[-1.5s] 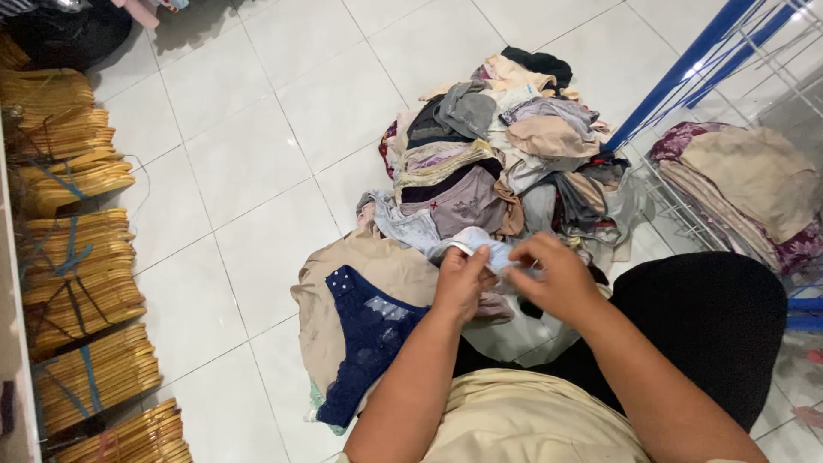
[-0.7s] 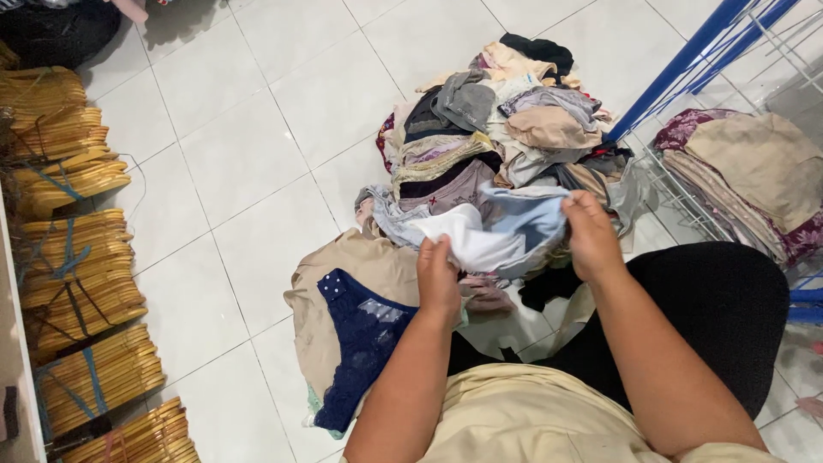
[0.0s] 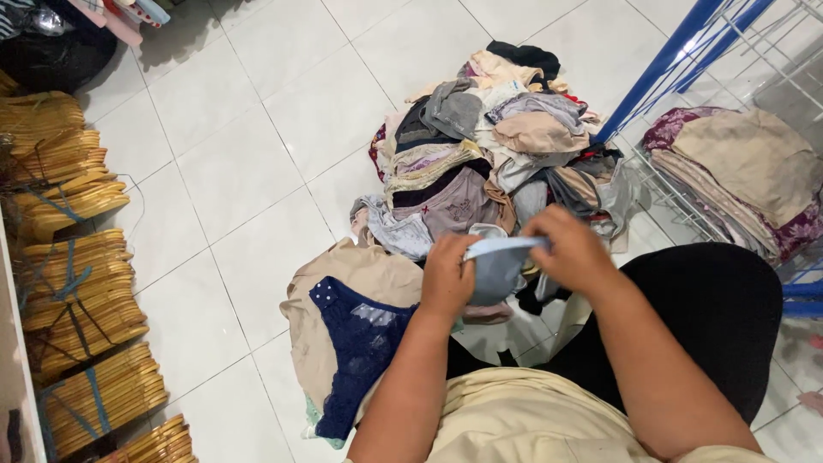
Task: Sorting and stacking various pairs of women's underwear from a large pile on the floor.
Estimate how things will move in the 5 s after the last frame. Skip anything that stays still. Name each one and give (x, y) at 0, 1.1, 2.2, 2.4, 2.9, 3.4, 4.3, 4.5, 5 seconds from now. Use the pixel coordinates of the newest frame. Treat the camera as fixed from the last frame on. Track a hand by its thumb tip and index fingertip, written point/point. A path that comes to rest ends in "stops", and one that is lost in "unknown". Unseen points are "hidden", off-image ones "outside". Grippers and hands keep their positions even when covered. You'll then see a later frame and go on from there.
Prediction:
light blue lace-trimmed underwear: (498, 264) (509, 231) (145, 367) (286, 354) (296, 352) (207, 393) (272, 352) (314, 334) (336, 326)
left hand: (471, 259)/(479, 239) (386, 229)/(392, 230) (276, 377)/(251, 373) (329, 417)/(311, 402) (348, 423)/(332, 403) (374, 408)/(358, 388) (354, 349)/(322, 332) (346, 365)/(335, 358) (346, 372)/(313, 369)
right hand: (534, 251)/(527, 236) (641, 170)/(636, 178) (498, 244)/(494, 234) (467, 308)/(458, 300) (484, 318)/(478, 311) (404, 390)/(362, 356) (413, 315)/(395, 282) (431, 299)/(438, 254) (484, 271)/(481, 262)

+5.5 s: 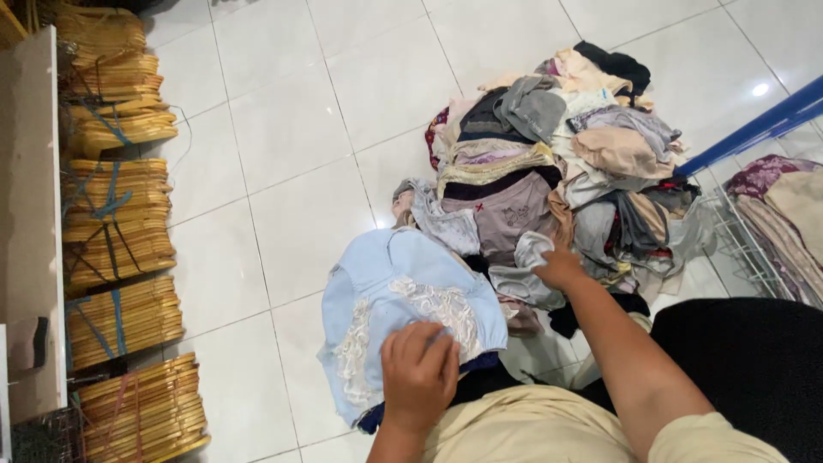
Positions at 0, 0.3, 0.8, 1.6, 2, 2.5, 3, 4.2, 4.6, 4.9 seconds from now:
plain white underwear: (525, 268) (532, 251) hidden (568, 432) (471, 330) (362, 334) (378, 334) (396, 315) stops
left hand: (455, 347)/(448, 339) (456, 339)/(448, 331) (528, 314)/(489, 256) (424, 260)/(429, 261) (364, 242)/(367, 238) (335, 370)/(335, 363) (358, 394)/(352, 378) (443, 335)/(395, 289) (419, 346)/(370, 306) (418, 348)/(369, 309)
right hand: (534, 270)/(541, 254) (540, 228)/(540, 217) (549, 269)/(526, 270) (626, 258)/(628, 251) (638, 203)/(645, 202) (491, 329)/(480, 319) (498, 340)/(490, 333) (498, 270)/(498, 259) (477, 246)/(477, 224) (473, 235)/(476, 216)

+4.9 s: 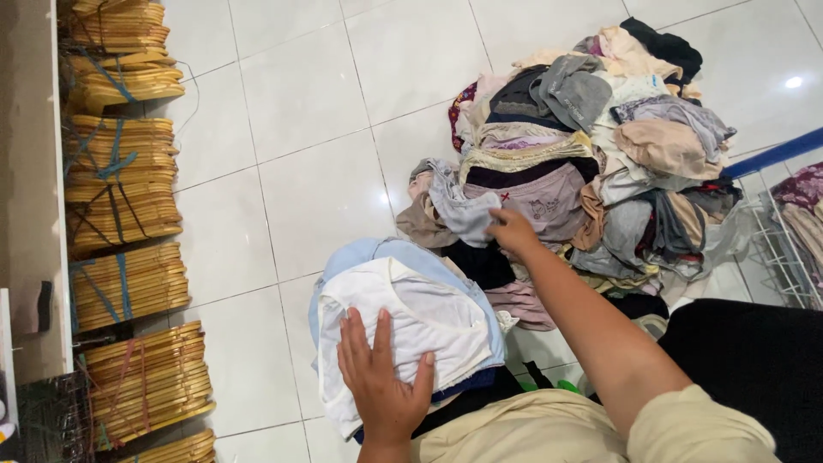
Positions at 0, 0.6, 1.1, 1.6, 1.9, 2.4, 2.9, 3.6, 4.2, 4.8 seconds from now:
white underwear with blue print: (463, 210) (597, 272) (666, 355) (689, 336) (684, 309) (619, 283) (410, 311) (428, 301) (416, 308) (416, 308)
left hand: (431, 355)/(383, 312) (469, 344)/(426, 288) (632, 325)/(635, 305) (570, 307)/(555, 293) (509, 277)/(519, 266) (443, 224)/(453, 215) (296, 405)/(294, 392) (356, 385)/(351, 376) (468, 346)/(437, 298) (464, 350)/(436, 302)
right hand: (485, 233)/(489, 214) (616, 246)/(603, 230) (665, 321)/(654, 307) (797, 282)/(820, 281) (811, 278)/(822, 270) (776, 250)/(791, 239) (568, 320)/(563, 310) (535, 333)/(526, 324) (479, 321)/(472, 276) (545, 219)/(552, 204)

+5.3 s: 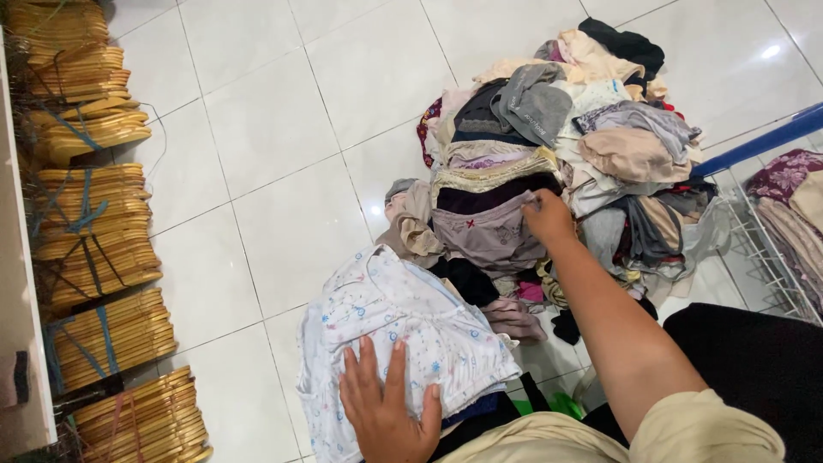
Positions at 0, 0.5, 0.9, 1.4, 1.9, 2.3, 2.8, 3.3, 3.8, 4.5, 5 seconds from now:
mauve underwear with red bow: (486, 231) (536, 251) outside outside (561, 393) (542, 377) (384, 369) (391, 366) (386, 360) (409, 340) (393, 346)
left hand: (433, 386)/(397, 343) (431, 387)/(400, 343) (554, 388)/(516, 316) (550, 339)/(552, 323) (481, 315)/(484, 297) (433, 289)/(422, 274) (324, 415)/(293, 394) (343, 433)/(310, 410) (403, 382)/(373, 349) (372, 297)/(362, 272) (441, 382)/(409, 337)
right hand: (523, 207)/(534, 195) (569, 190)/(565, 186) (554, 346)/(553, 335) (581, 389)/(600, 361) (616, 344)/(615, 334) (633, 324)/(638, 312) (512, 356)/(500, 349) (509, 378)/(496, 375) (449, 391)/(430, 360) (389, 266)/(400, 264) (450, 360)/(439, 311)

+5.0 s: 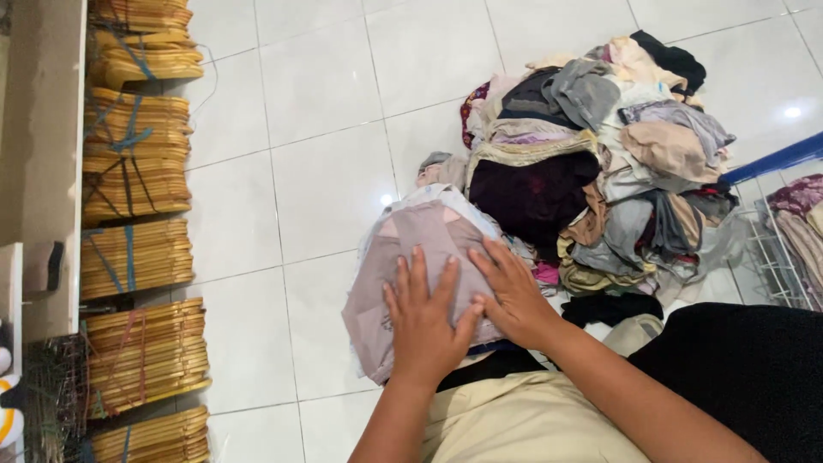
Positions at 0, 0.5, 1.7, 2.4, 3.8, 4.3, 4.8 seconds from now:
dark purple underwear: (530, 195) (530, 195) (566, 219) (608, 309) (631, 263) (619, 274) (605, 247)
left hand: (475, 306)/(452, 260) (475, 331)/(451, 289) (498, 314)/(479, 273) (610, 282)/(614, 291) (529, 240)/(538, 240) (476, 236)/(477, 219) (489, 223)/(497, 206)
right hand: (478, 300)/(476, 253) (561, 230)/(567, 217) (592, 197)/(590, 198) (659, 268)/(680, 254) (743, 289)/(733, 265) (798, 293)/(792, 274) (727, 236)/(741, 227)

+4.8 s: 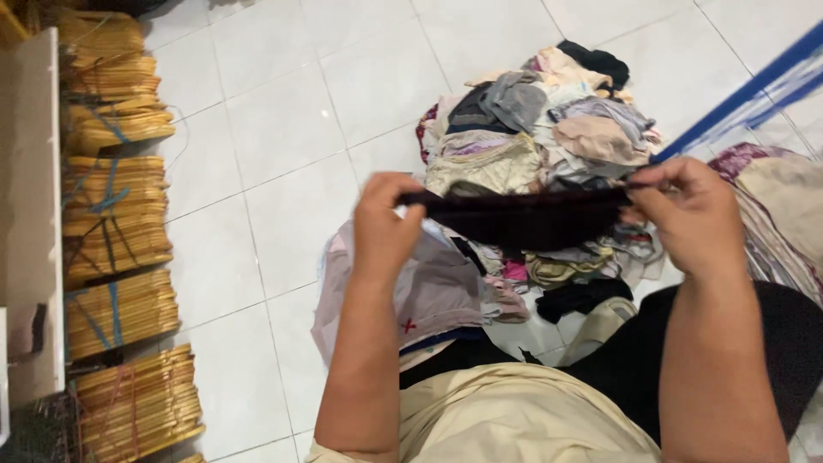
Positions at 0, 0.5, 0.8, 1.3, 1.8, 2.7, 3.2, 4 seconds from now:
dark purple underwear: (525, 216) (390, 278) (391, 286) (394, 277) (417, 283) (390, 290) stops
cream patterned underwear: (486, 171) (486, 171) (486, 171) (486, 171) (486, 171) (486, 171) (477, 176) (511, 152)
left hand: (419, 210)/(422, 193) (341, 371)/(337, 362) (340, 390)/(335, 384) (366, 319)/(351, 307) (371, 227)/(363, 221) (456, 321)/(432, 282) (446, 323)/(428, 299) (451, 318)/(434, 293)
right hand: (635, 192)/(645, 181) (494, 306)/(481, 300) (507, 307)/(496, 303) (472, 279)/(471, 263) (480, 272)/(483, 256) (510, 238)/(510, 234) (520, 165)/(517, 156) (577, 121)/(577, 117)

